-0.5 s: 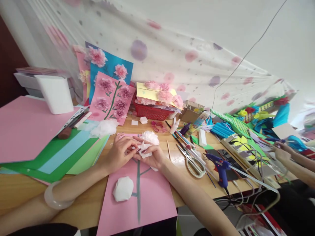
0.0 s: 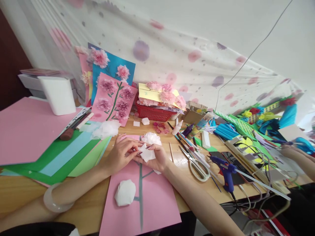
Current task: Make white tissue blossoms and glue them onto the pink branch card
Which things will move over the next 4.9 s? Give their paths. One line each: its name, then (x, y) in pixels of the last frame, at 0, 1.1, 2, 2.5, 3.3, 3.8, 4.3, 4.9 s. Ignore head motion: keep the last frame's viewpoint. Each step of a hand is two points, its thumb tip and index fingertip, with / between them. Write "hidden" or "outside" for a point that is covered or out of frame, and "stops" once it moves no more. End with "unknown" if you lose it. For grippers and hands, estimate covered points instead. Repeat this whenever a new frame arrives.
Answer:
thin white tissue piece: hidden (139, 148) (129, 136) (140, 144) (140, 143) (140, 143) (138, 143) (138, 146)
left hand: (138, 150)/(137, 152) (136, 146)/(138, 147) (125, 134)/(123, 137) (134, 139)/(128, 136) (137, 145)/(135, 144) (139, 146)/(137, 146) (133, 142)/(132, 141) (130, 141)/(130, 138)
right hand: (148, 152)/(140, 141) (144, 151)/(137, 142) (138, 149)/(142, 150) (142, 143)/(144, 147) (144, 141)/(146, 146) (144, 141)/(146, 146) (143, 142)/(145, 146) (141, 144)/(142, 147)

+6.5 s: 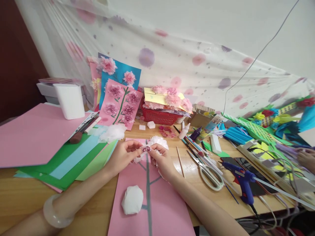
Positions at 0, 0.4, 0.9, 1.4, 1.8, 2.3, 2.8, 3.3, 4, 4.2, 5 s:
thin white tissue piece: (146, 148) (146, 147) (146, 150) (146, 149) (146, 149) (146, 150) (146, 150) (146, 152) (143, 149) (139, 150) (140, 152)
left hand: (146, 149)/(143, 148) (144, 149)/(138, 151) (145, 153)/(139, 156) (145, 151)/(138, 154) (145, 152)/(138, 154) (145, 153)/(139, 155) (145, 153)/(139, 156) (146, 153)/(139, 155) (141, 147)/(137, 139) (144, 150)/(145, 145) (143, 151)/(140, 153)
right hand: (147, 148)/(149, 153) (151, 145)/(153, 149) (151, 147)/(151, 147) (154, 145)/(151, 145) (155, 145)/(151, 146) (155, 145)/(151, 147) (155, 144)/(151, 146) (155, 144)/(150, 149) (146, 150)/(146, 152) stops

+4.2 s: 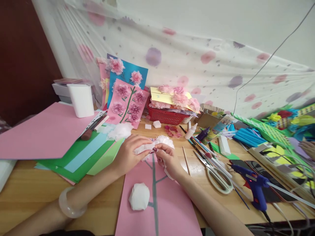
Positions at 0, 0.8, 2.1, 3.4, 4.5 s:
bunch of white tissue squares: (161, 162) (161, 162) (164, 154) (159, 156) (160, 162)
thin white tissue piece: (146, 148) (147, 150) (122, 130) hidden hidden
left hand: (151, 149)/(153, 144) (150, 150)/(147, 152) (122, 129)/(123, 126) (148, 155)/(154, 150) (157, 165)/(162, 169)
right hand: (154, 149)/(154, 151) (154, 148)/(153, 152) (159, 144)/(157, 143) (156, 144)/(151, 143) (156, 146)/(153, 144)

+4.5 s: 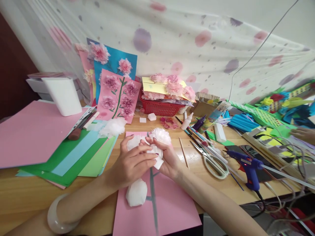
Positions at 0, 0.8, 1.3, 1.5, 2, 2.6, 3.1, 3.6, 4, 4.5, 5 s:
bunch of white tissue squares: (156, 156) (155, 152) (155, 151) (154, 152) (154, 149) (156, 155) (156, 154) (156, 153) (157, 151) stops
thin white tissue piece: hidden hidden hidden hidden (151, 145) (145, 143) (148, 144) (147, 144) (146, 143) stops
left hand: (152, 160)/(157, 164) (149, 152)/(152, 152) (149, 151)/(146, 157) (149, 151)/(145, 156) (148, 148)/(149, 152) (138, 141)/(137, 143) (143, 147)/(142, 150) (143, 146)/(142, 148) (142, 147)/(142, 142) (139, 145)/(141, 138) (140, 144)/(141, 137)
right hand: (152, 140)/(147, 139) (153, 138)/(147, 141) (152, 137)/(147, 142) (150, 139)/(145, 140) (152, 136)/(146, 139) (150, 141)/(154, 147) (149, 144)/(152, 150) (149, 145)/(150, 150) (150, 145)/(149, 148) (150, 144)/(147, 147) (148, 145)/(148, 147)

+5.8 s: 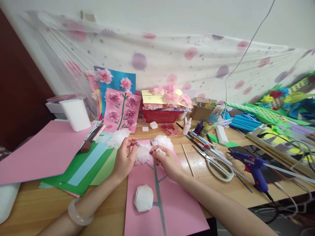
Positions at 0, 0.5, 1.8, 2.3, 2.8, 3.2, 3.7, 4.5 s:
bunch of white tissue squares: (159, 153) (159, 153) (160, 158) (160, 159) (160, 159) (160, 159) (160, 159) (159, 154)
thin white tissue piece: (139, 148) (124, 136) hidden hidden hidden hidden hidden hidden
left hand: (136, 144)/(137, 141) (121, 136)/(121, 134) (145, 149)/(146, 152) (147, 152)/(144, 155) (146, 151)/(143, 152) (146, 152)/(143, 154) (147, 153)/(144, 155) (142, 145)/(142, 144)
right hand: (151, 154)/(152, 154) (153, 155)/(153, 154) (153, 148)/(152, 151) (152, 151)/(153, 156) (152, 149)/(157, 158) (152, 152)/(153, 156) (152, 154)/(153, 155) (149, 154)/(150, 154)

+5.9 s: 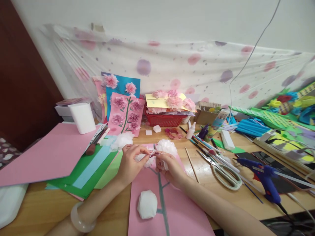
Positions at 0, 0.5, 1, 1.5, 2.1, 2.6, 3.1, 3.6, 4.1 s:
thin white tissue piece: (153, 153) (153, 154) (152, 155) (153, 155) (152, 154) (136, 141) (133, 140) hidden hidden
left hand: (148, 153)/(148, 155) (151, 155)/(147, 158) (150, 155)/(147, 158) (152, 158)/(151, 153) (150, 153)/(150, 152) (135, 139)/(135, 141) (134, 139)/(134, 139) (152, 156)/(154, 153) (154, 160)/(153, 155)
right hand: (155, 155)/(157, 159) (154, 152)/(156, 159) (155, 160)/(153, 158) (153, 157)/(153, 157) (152, 156)/(153, 158) (152, 156)/(152, 158) (154, 154)/(153, 154) (159, 148)/(152, 148) (158, 148)/(149, 149)

